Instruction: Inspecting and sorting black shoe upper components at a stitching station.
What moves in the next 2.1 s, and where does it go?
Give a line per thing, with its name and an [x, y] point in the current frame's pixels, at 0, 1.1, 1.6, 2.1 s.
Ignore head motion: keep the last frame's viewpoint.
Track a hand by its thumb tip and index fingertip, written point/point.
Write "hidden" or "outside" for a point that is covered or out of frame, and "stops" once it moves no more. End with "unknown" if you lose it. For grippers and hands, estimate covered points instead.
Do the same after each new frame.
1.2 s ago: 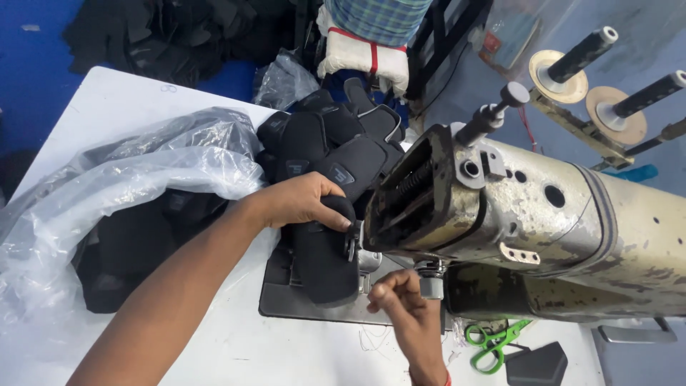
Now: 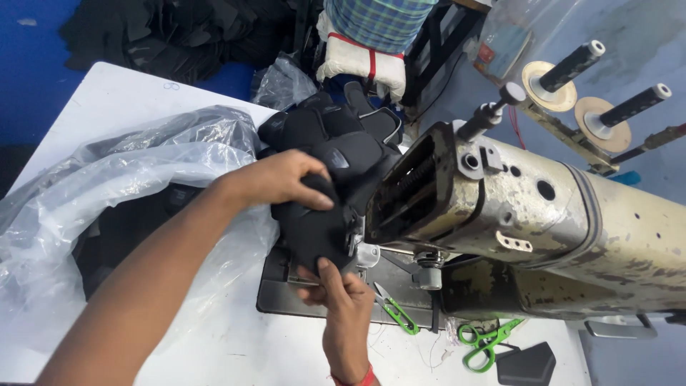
black shoe upper piece with strap: [316, 227] [319, 255] [321, 240] [323, 240]
left hand: [326, 211]/[327, 196] [310, 274]/[316, 265] [311, 258]/[315, 248] [321, 259]/[324, 237]
right hand: [328, 264]/[313, 277] [351, 284]/[362, 277] unknown

